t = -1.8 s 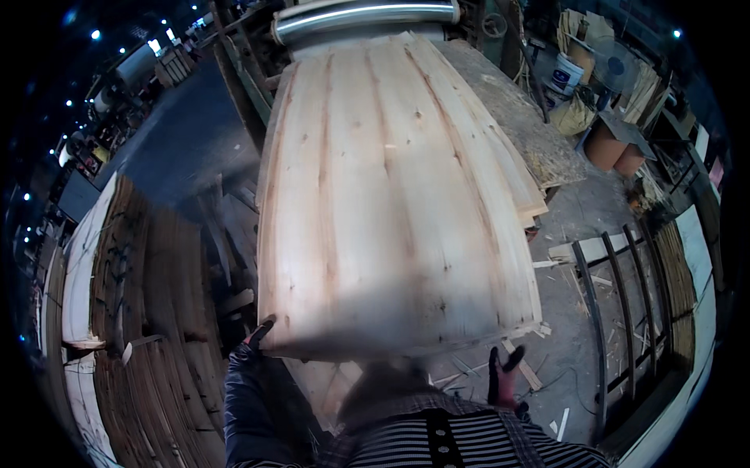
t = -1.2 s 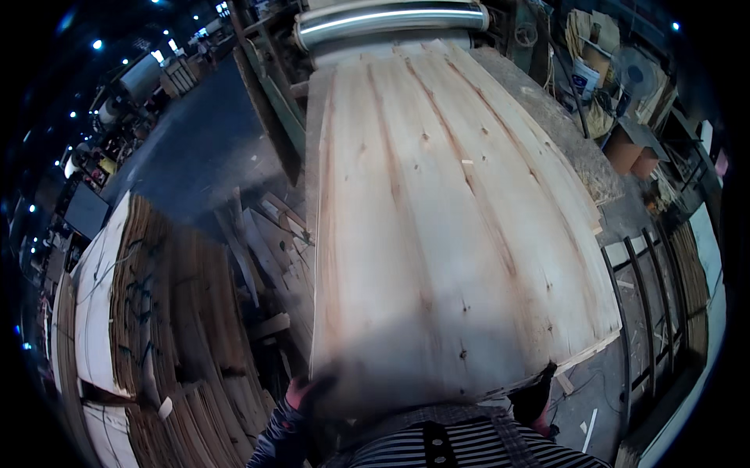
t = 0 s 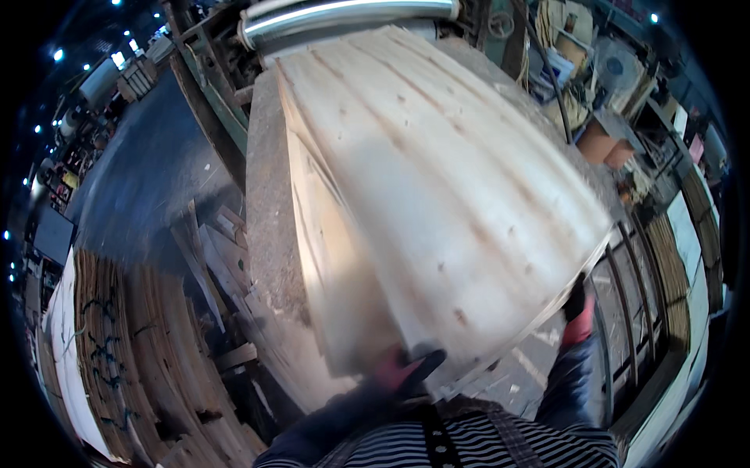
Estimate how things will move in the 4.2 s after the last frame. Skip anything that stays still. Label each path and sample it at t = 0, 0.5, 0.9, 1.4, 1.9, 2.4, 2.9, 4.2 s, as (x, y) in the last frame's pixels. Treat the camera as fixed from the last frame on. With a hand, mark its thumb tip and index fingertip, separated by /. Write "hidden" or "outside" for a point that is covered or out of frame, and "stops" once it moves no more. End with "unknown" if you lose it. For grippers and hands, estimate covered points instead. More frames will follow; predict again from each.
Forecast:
stack of wood veneer sheets: (416, 205) (421, 182) (418, 219) (424, 252) stops
veneer sheet with long brown streaks: (439, 170) (421, 159) (416, 186) (388, 209) (406, 129) (387, 105) (380, 126) (388, 132)
left hand: (418, 374)/(417, 363) (321, 330)/(324, 333) (330, 319)/(312, 298) (294, 315)/(293, 285) (343, 273)/(329, 262) (304, 229)/(303, 225) (500, 353)/(564, 277) (342, 335)/(316, 310)
right hand: (579, 281)/(575, 276) (523, 302)/(509, 316) (518, 308)/(503, 311) (487, 296)/(513, 257) (475, 268)/(472, 240) (479, 218)/(473, 185) (449, 220)/(441, 195) (448, 214)/(441, 189)

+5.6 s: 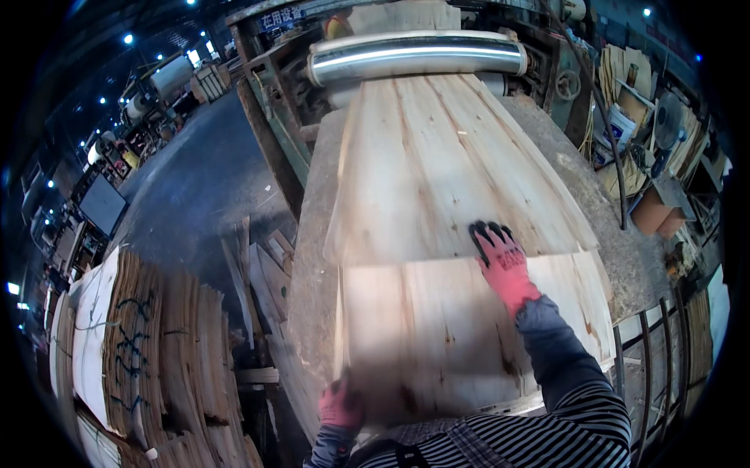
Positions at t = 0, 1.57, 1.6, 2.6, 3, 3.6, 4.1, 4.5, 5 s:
streaked veneer sheet with bark patch: (451, 316) (432, 279) (432, 275) (387, 202) hidden hidden hidden hidden hidden
pale veneer sheet with brown marks: hidden (433, 381) (433, 381) (461, 288) (480, 302) (443, 214) (437, 145) hidden hidden
pale veneer sheet with yellow stains: hidden hidden hidden hidden hidden (439, 304) (439, 304) (439, 304) (460, 304)
left hand: (362, 397)/(347, 372) (360, 414)/(337, 390) (360, 414)/(338, 391) (401, 426)/(378, 391) (385, 452)/(355, 412) (372, 427)/(348, 397) (368, 430)/(338, 401) (378, 417)/(347, 382) (390, 417)/(374, 387)
right hand: (480, 259)/(478, 232) (528, 346)/(526, 319) (525, 339)/(521, 311) (494, 404)/(496, 379) (541, 427)/(544, 402) (490, 341)/(489, 314) (448, 220)/(456, 196) (490, 356)/(497, 327) (451, 422)/(461, 395)

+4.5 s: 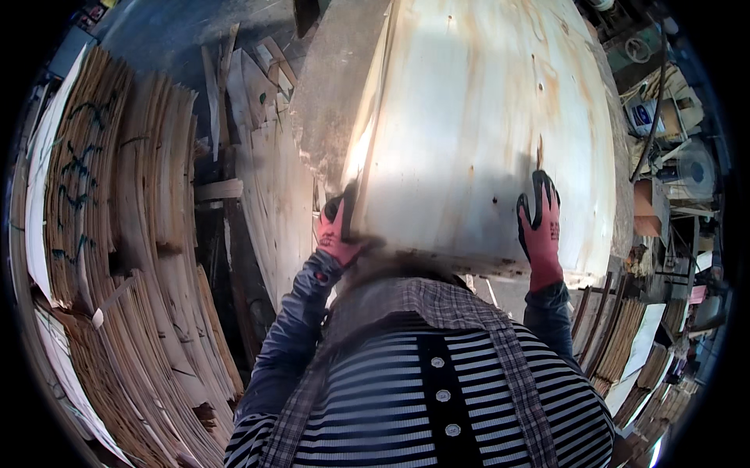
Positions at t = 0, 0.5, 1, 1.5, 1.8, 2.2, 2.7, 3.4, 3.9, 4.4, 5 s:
pale veneer sheet with yellow stains: (486, 135) (532, 130) (552, 43) outside hidden hidden hidden hidden hidden hidden hidden
pale veneer sheet with round knots: hidden hidden (474, 194) (474, 194) (526, 114) (554, 146) (578, 22) outside hidden hidden hidden
pale veneer sheet with round knots: hidden hidden hidden hidden hidden (461, 178) (461, 178) (527, 88) (551, 136) (552, 52) outside
left hand: (377, 244)/(350, 192) (421, 240)/(418, 192) (381, 230)/(355, 189) (370, 230)/(351, 196) (435, 234)/(410, 174) (408, 246)/(385, 197) (392, 226)/(359, 191) (446, 226)/(422, 165) (426, 258)/(421, 213) (391, 209)/(367, 181) (389, 223)/(382, 178)
right hand: (523, 206)/(541, 177) (466, 267)/(494, 235) (508, 156)/(520, 126) (482, 110)/(498, 79) (472, 270)/(489, 225) (523, 305)/(543, 279) (511, 130)/(522, 101) (483, 252)/(500, 204) (544, 300)/(559, 277) (529, 201)/(543, 164) (481, 149)/(501, 108)

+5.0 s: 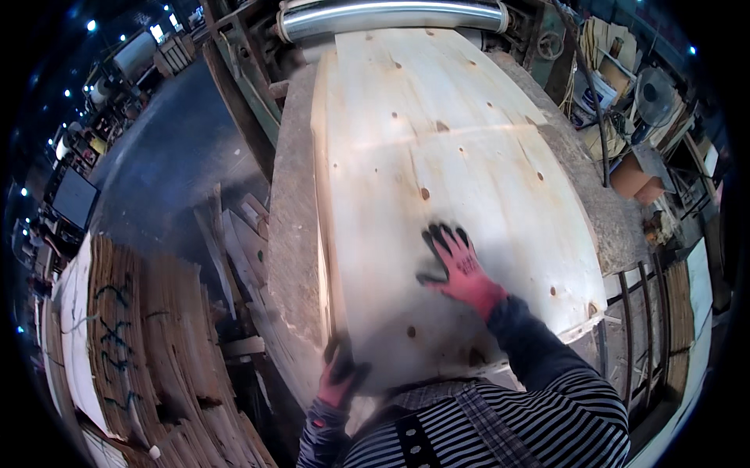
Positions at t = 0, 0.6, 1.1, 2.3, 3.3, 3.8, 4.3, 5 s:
pale veneer sheet with round knots: (445, 216) (478, 250) (436, 166) hidden hidden hidden hidden hidden
pinkish veneer sheet with many small knots: hidden (367, 312) (367, 312) (448, 291) (429, 97) (397, 100) hidden hidden
veneer sheet with brown and yellow grain: hidden hidden hidden (351, 328) (351, 328) (440, 269) (434, 253) (432, 103)
left hand: (365, 367)/(348, 337) (376, 378)/(361, 339) (388, 364)/(368, 340) (395, 398)/(402, 369) (360, 356)/(342, 332) (401, 369)/(374, 327) (365, 367)/(336, 342) (359, 367)/(341, 340)
right hand: (426, 278)/(430, 232) (519, 385)/(524, 363) (477, 304)/(475, 272) (515, 385)/(522, 361) (419, 200)/(431, 168) (468, 376)/(477, 334) (491, 365)/(498, 333) (422, 202)/(439, 170)

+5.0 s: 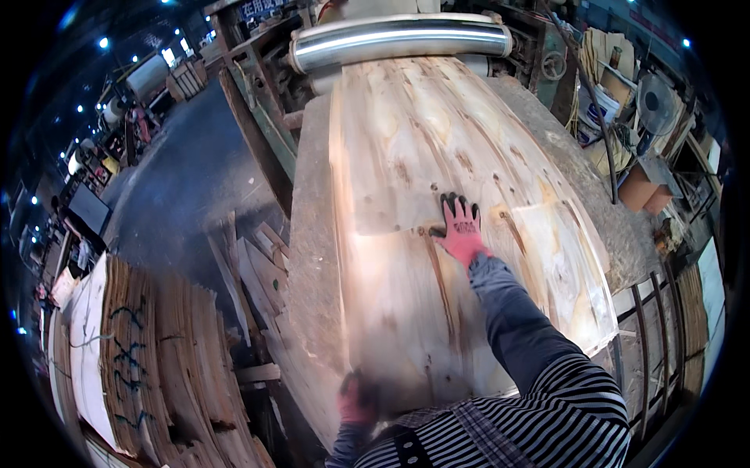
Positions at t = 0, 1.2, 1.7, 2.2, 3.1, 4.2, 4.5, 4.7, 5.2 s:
veneer sheet with brown and yellow grain: (445, 292) (474, 247) (441, 166) (427, 107) hidden hidden hidden hidden hidden
pale split veneer sheet with holes: hidden (415, 321) (415, 321) (415, 321) (471, 221) (443, 106) (443, 106) (443, 106) hidden
narrow veneer scrap: hidden hidden hidden (339, 309) (305, 266) hidden hidden hidden hidden
left hand: (378, 396)/(360, 371) (377, 384)/(347, 362) (370, 367)/(356, 355) (359, 349)/(342, 344) (318, 296)/(318, 294) (369, 377)/(348, 351) (361, 366)/(350, 341) (353, 363)/(347, 344) (337, 343)/(330, 314)
right hand: (434, 235)/(449, 203) (524, 370)/(523, 343) (450, 269)/(453, 239) (448, 300)/(452, 267) (480, 373)/(483, 340) (473, 341)/(482, 305) (468, 401)/(474, 361) (475, 403)/(478, 367) (473, 400)/(473, 369)

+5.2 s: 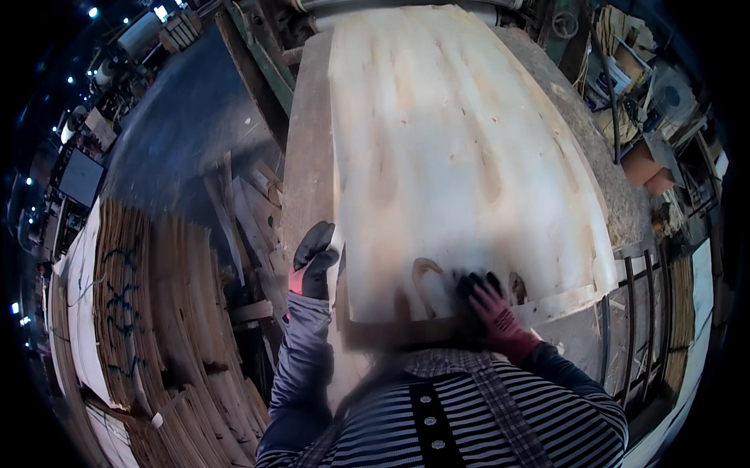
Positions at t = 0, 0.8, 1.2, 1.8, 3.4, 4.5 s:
pale veneer sheet with hook-shaped hole: (457, 158) (433, 140) (424, 113) (431, 68) hidden hidden
pale veneer sheet with tan patches: hidden (436, 260) (436, 260) (436, 260) (462, 91) (459, 5)
pale veneer sheet with a crack: hidden hidden hidden hidden (426, 283) (484, 191)
left hand: (329, 258)/(324, 229) (408, 311)/(412, 280) (393, 235)/(401, 238) (287, 314)/(262, 304) (353, 292)/(339, 268) (395, 325)/(391, 294)
right hand: (467, 333)/(467, 299) (458, 237)/(446, 208) (463, 221)/(455, 189) (435, 139)/(430, 116) (457, 235)/(450, 204) (473, 357)/(481, 318)

